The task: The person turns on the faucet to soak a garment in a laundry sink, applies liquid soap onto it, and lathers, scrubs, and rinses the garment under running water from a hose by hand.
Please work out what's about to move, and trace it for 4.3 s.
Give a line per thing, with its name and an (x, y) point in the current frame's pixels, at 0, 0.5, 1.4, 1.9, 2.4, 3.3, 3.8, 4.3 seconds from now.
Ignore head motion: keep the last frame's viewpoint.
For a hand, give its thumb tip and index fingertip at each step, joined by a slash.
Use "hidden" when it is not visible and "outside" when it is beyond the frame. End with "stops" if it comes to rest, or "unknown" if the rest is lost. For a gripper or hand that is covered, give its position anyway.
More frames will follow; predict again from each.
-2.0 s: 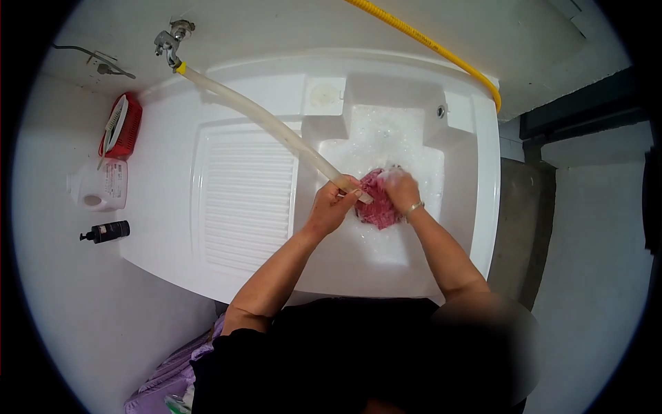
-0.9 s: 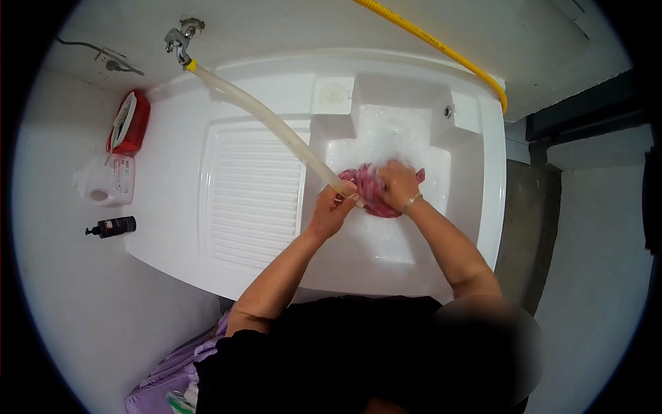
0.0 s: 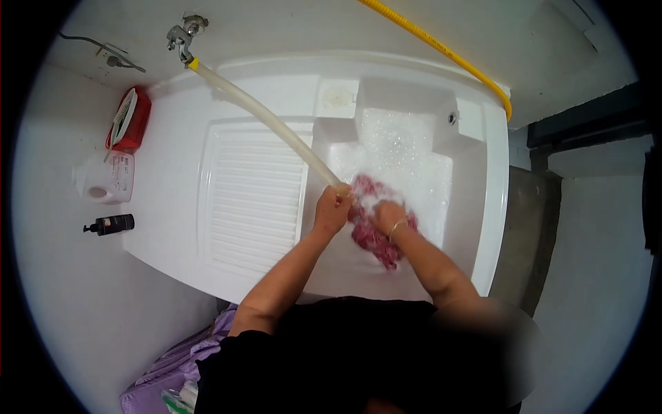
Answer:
pink patterned garment: (378, 221) (381, 203) (363, 196) (361, 203) (363, 206) (272, 169) (262, 184) (281, 196)
translucent faucet hose: (277, 125) (275, 125) (274, 121) (305, 105) (305, 98) (291, 90) (288, 89) (282, 92)
left hand: (352, 197)/(348, 189) (351, 199)/(347, 190) (345, 211)/(343, 200) (387, 221)/(374, 173) (364, 203)/(364, 181) (299, 171)/(287, 146) (276, 184)/(267, 157) (289, 184)/(272, 160)
right hand: (370, 214)/(378, 213) (372, 221)/(366, 199) (359, 219)/(352, 201) (390, 181)/(393, 177) (392, 180)/(389, 176) (322, 176)/(322, 170) (330, 182)/(330, 177) (308, 184)/(308, 178)

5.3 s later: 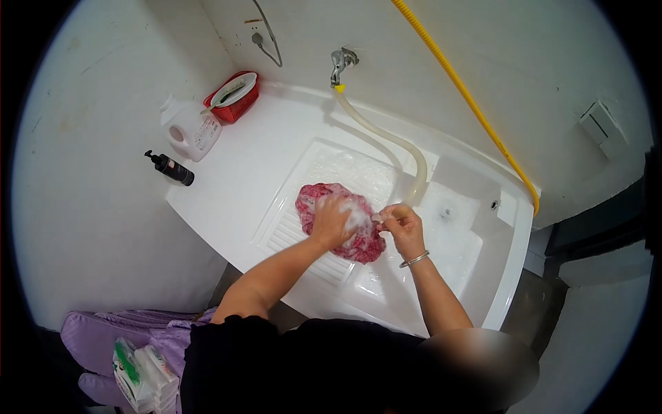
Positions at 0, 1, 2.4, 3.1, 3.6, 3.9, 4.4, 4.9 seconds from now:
pink patterned garment: (341, 220) (338, 215) (345, 208) (345, 218) (346, 218) (347, 210) (346, 201) (359, 181)
left hand: (361, 218)/(359, 203) (353, 224)/(349, 210) (356, 192)/(348, 175) (352, 216)/(347, 206) (347, 214)/(350, 199) (357, 191)/(356, 179) (376, 210)/(379, 188) (377, 164)/(369, 161)
right hand: (385, 216)/(386, 213) (377, 204)/(376, 203) (375, 203)/(375, 201) (377, 213)/(376, 212) (373, 216)/(372, 215) (376, 207)/(375, 206) (397, 209)/(395, 207) (400, 202)/(400, 201)

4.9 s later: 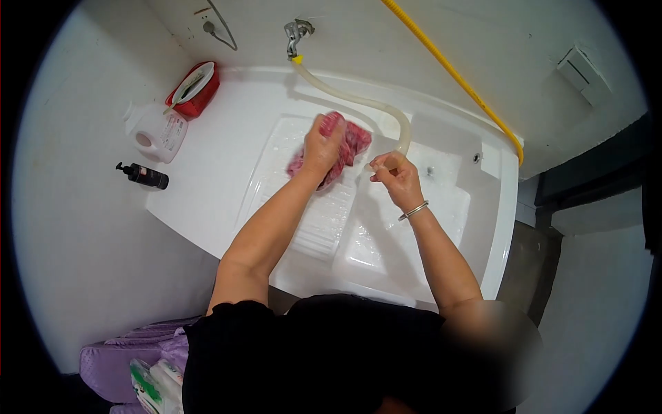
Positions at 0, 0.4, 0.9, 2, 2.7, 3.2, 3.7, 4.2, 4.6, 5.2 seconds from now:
pink patterned garment: (331, 150) (309, 171) (317, 169) (326, 171) (318, 158) (325, 154) (324, 158) (333, 144) (322, 172) (314, 186)
translucent faucet hose: (372, 103) (354, 105) (344, 107) (357, 102) (343, 111) (352, 107) (352, 106) (358, 103) (354, 108) (364, 107)
left hand: (346, 129)/(338, 128) (312, 162)/(312, 139) (325, 154)/(320, 144) (349, 167)/(340, 153) (331, 159)/(317, 143) (327, 145)/(319, 133) (332, 145)/(323, 130) (321, 136)/(317, 122) (341, 178)/(333, 159) (328, 178)/(322, 174)
right hand: (376, 165)/(376, 164) (337, 156)/(337, 154) (339, 157)/(340, 155) (357, 161)/(357, 159) (342, 155)/(343, 156) (357, 157)/(357, 155) (354, 162)/(354, 160) (364, 158)/(363, 157) (355, 163)/(354, 161) (349, 167)/(348, 165)

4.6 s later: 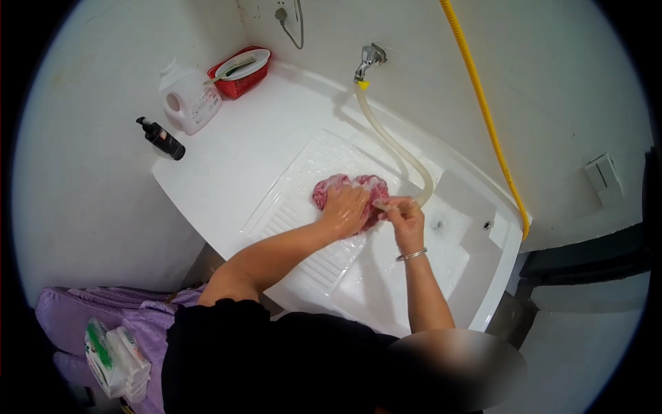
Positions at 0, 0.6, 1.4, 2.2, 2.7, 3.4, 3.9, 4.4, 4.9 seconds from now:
pink patterned garment: (351, 202) (340, 213) (361, 188) (348, 199) (348, 196) (369, 210) (360, 190) (357, 199) (362, 196)
left hand: (367, 212)/(366, 192) (356, 209)/(351, 203) (364, 183)/(359, 164) (367, 210)/(367, 199) (363, 195)/(353, 173) (380, 203)/(376, 186) (375, 211)/(383, 180) (381, 210)/(379, 196) (381, 188)/(373, 170)
right hand: (390, 206)/(390, 203) (383, 207)/(381, 205) (380, 207)/(378, 206) (389, 208)/(388, 204) (389, 208)/(389, 206) (398, 205)/(397, 202) (401, 207)/(400, 203) (396, 206)/(396, 203) (408, 218)/(406, 214)

